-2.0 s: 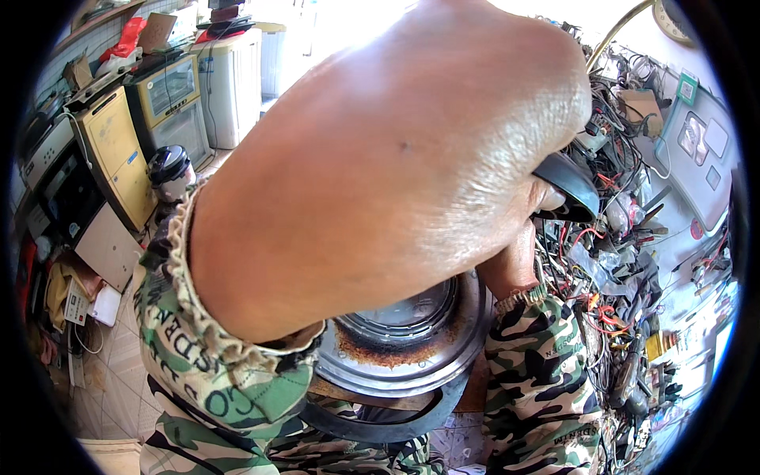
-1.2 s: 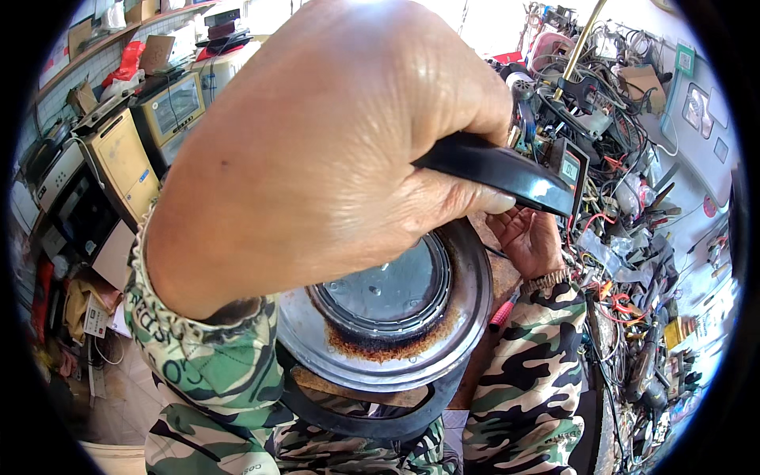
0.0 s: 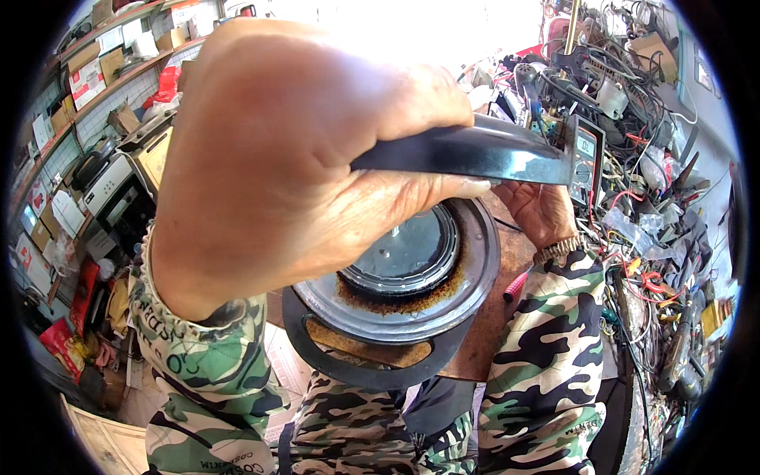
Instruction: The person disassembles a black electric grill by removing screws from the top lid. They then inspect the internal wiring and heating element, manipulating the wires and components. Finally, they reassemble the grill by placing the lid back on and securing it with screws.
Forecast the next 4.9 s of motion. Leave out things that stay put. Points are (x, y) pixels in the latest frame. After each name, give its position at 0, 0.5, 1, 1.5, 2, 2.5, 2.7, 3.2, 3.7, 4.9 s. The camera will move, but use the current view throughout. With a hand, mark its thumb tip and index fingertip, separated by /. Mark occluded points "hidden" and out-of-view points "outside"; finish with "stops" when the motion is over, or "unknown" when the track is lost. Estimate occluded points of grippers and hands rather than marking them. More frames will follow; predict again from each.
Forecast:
black electric grill: (404, 232) (429, 313) (415, 237) (403, 243) (398, 250) (394, 251) (392, 247) (388, 243) (403, 225) (399, 241)
left hand: (444, 192)/(453, 127) (539, 211)/(552, 163) (394, 289)/(405, 246) (370, 367)/(381, 340) (383, 387)/(380, 353) (365, 384)/(365, 349) (282, 252)/(281, 225) (311, 186)/(324, 179) (315, 208)/(317, 197) (311, 213)/(313, 221)
right hand: (543, 146)/(515, 142) (555, 154)/(522, 151) (528, 164)/(499, 155) (498, 183)/(492, 178) (488, 193)/(493, 182) (484, 196)/(492, 185) (482, 196)/(492, 183) (486, 207)/(490, 190) (488, 232)/(500, 209) (483, 225)/(486, 229)

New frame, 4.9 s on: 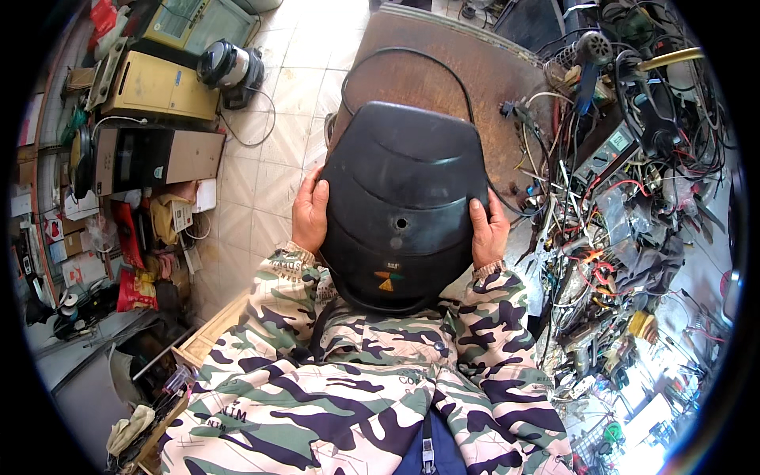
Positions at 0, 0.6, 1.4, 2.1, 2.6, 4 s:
left hand: (323, 182)/(324, 168) (322, 175)/(326, 166) (338, 186)/(323, 165) (343, 186)/(322, 164) (353, 185)/(328, 162) (346, 182)/(331, 161)
right hand: (474, 201)/(481, 184) (477, 195)/(481, 181) (471, 193)/(482, 183) (516, 151)/(520, 151) (417, 230)/(420, 220) (492, 267)/(497, 267)

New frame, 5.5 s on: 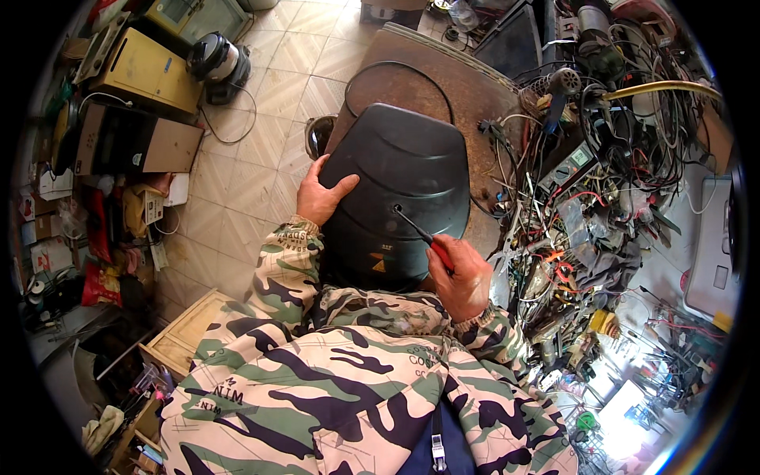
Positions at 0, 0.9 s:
red-handled screwdriver: (433, 245) (416, 229)
right hand: (432, 252)/(438, 238) (427, 253)/(420, 237)

